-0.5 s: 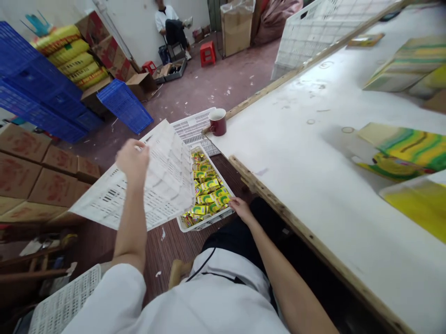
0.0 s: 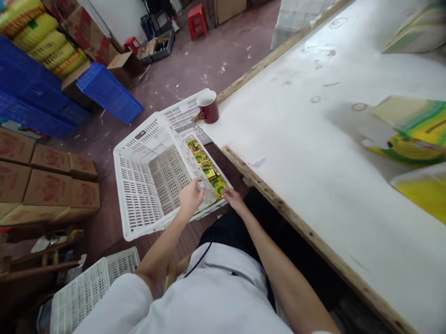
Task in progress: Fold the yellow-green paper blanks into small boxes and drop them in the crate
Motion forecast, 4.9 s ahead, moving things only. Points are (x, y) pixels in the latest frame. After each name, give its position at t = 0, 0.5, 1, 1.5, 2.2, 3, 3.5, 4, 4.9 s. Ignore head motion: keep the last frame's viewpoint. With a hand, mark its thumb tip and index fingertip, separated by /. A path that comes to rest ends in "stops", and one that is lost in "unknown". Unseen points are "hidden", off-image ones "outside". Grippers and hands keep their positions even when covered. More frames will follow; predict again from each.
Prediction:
white crate filled with yellow boxes: (208, 174) (202, 164) (202, 164) hidden hidden hidden hidden hidden hidden
empty white plastic crate: (159, 176) (163, 178) (173, 175) (178, 172) (179, 170) (172, 180) (181, 177) (196, 172) (196, 172)
stack of yellow-green paper blanks: (425, 193) (425, 193) (425, 193) (425, 193) (425, 193) (425, 193) (425, 193) outside (441, 216)
left hand: (203, 190)/(202, 183) (137, 203)/(121, 204) (139, 211)/(135, 210) (144, 203)/(139, 201) (152, 204)/(145, 202) (157, 215)/(148, 216) unknown
right hand: (220, 190)/(220, 187) (199, 190)/(197, 177) (219, 191)/(211, 178) (226, 181)/(219, 168) (227, 176)/(225, 172) (232, 178)/(233, 173) (242, 215)/(242, 201) outside (395, 230)/outside

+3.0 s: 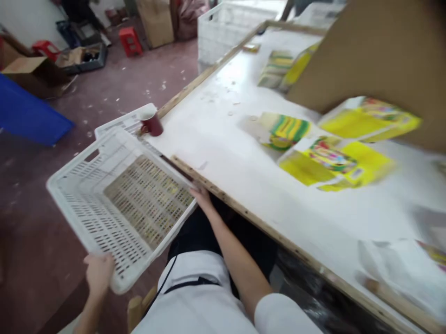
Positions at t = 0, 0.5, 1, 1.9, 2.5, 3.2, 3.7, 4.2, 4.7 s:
empty white plastic crate: (125, 202) (136, 196) (150, 187) stops
stack of yellow-green paper blanks: (317, 163) (317, 163) (314, 158) (306, 180) (303, 181) (297, 188) (300, 191) (310, 195) (321, 196)
right hand: (188, 185)/(188, 180) (200, 217)/(197, 204) (305, 156)/(322, 139) (287, 195)/(308, 162) (287, 197)/(307, 164) (286, 207)/(299, 173) (287, 212)/(297, 176) (322, 190)/(335, 165) (277, 269)/(271, 271)

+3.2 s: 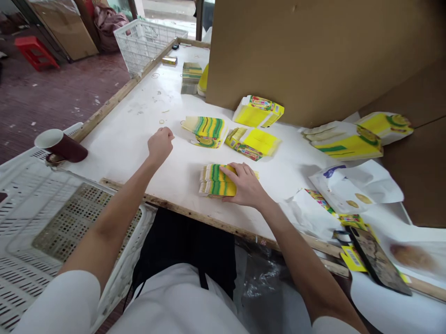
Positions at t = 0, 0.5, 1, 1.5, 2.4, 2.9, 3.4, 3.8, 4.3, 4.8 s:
stack of yellow-green paper blanks: (223, 181) (225, 182) (224, 186) (239, 182) (233, 182) (225, 189) (223, 189) (224, 195) (221, 186) (219, 182)
left hand: (171, 135)/(173, 137) (170, 118)/(171, 113) (228, 166)/(228, 169) (230, 202)/(238, 162) (234, 187)/(235, 168) (234, 190)/(227, 178) (229, 189)/(229, 183) (228, 196)/(229, 187) (223, 187)/(228, 187) (219, 185)/(225, 183)
right hand: (221, 200)/(221, 168) (222, 203)/(220, 171) (228, 180)/(233, 157) (226, 260)/(221, 264) (252, 238)/(254, 248) (244, 194)/(237, 193) (244, 198)/(242, 199) (245, 200)/(260, 205) (241, 209)/(241, 210) (240, 193)/(235, 189)

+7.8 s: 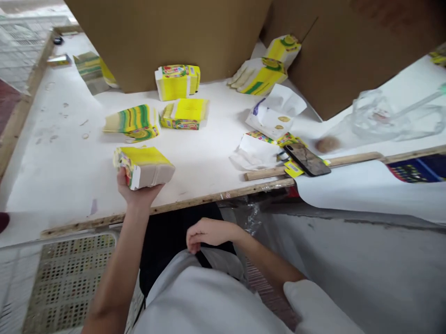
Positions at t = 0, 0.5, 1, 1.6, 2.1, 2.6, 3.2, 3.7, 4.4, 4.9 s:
stack of yellow-green paper blanks: (144, 167) (152, 166) (162, 165) (155, 168) (146, 174) (161, 186) (158, 178) (168, 171) (167, 171) (161, 170)
left hand: (122, 164)/(138, 154) (152, 168)/(148, 157) (166, 184)/(150, 152) (164, 185)/(147, 153) (137, 168)/(149, 170) (146, 170)/(153, 165) (160, 195)/(146, 154) (163, 193)/(156, 160) (171, 192)/(133, 164) (162, 189)/(133, 162)

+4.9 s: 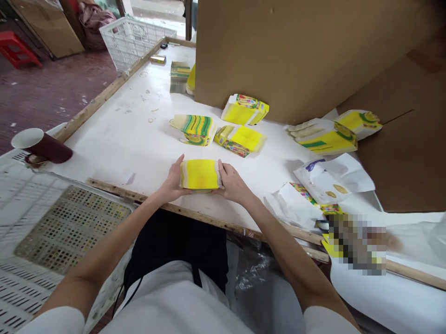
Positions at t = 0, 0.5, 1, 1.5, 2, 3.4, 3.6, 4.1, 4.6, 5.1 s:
stack of yellow-green paper blanks: (201, 174) (202, 176) (202, 175) (202, 175) (195, 163) (192, 165) (192, 165) (191, 165) (190, 163) (188, 178)
left hand: (195, 192)/(182, 157) (194, 199)/(195, 161) (197, 194)/(199, 162) (202, 190)/(201, 160) (192, 178)/(187, 149) (189, 175)/(185, 150) (189, 174)/(185, 150) (189, 175)/(185, 149) (190, 173)/(185, 151) (186, 191)/(181, 162)
right hand: (209, 192)/(217, 158) (209, 192)/(216, 158) (208, 193)/(215, 158) (208, 193)/(219, 157) (214, 177)/(210, 169) (197, 183)/(200, 169) (198, 182)/(201, 172) (205, 173)/(203, 171) (196, 177)/(196, 172) (203, 187)/(200, 183)

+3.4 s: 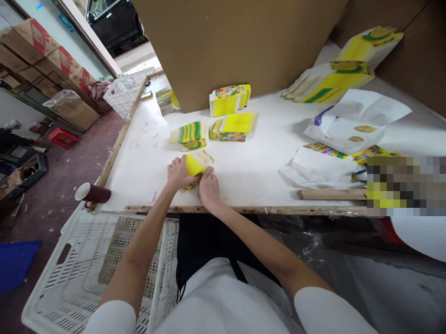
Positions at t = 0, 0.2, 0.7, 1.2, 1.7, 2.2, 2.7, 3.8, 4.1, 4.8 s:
stack of yellow-green paper blanks: (197, 168) (197, 168) (196, 168) (194, 167) (196, 180) (198, 182) (200, 182) (195, 180) (198, 182) (197, 183)
left hand: (197, 177)/(186, 158) (197, 177)/(186, 158) (197, 177)/(186, 157) (198, 175)/(186, 158) (199, 192)/(186, 169) (199, 182)/(185, 167) (198, 181)/(184, 167) (194, 177)/(181, 169) stops
right hand: (206, 181)/(206, 169) (207, 180)/(207, 171) (211, 170)/(209, 169) (204, 177)/(203, 172) (212, 183)/(208, 180) (220, 199)/(219, 202) (218, 180)/(213, 180) (197, 185)/(203, 187) (217, 182)/(211, 184) (211, 176)/(210, 177)

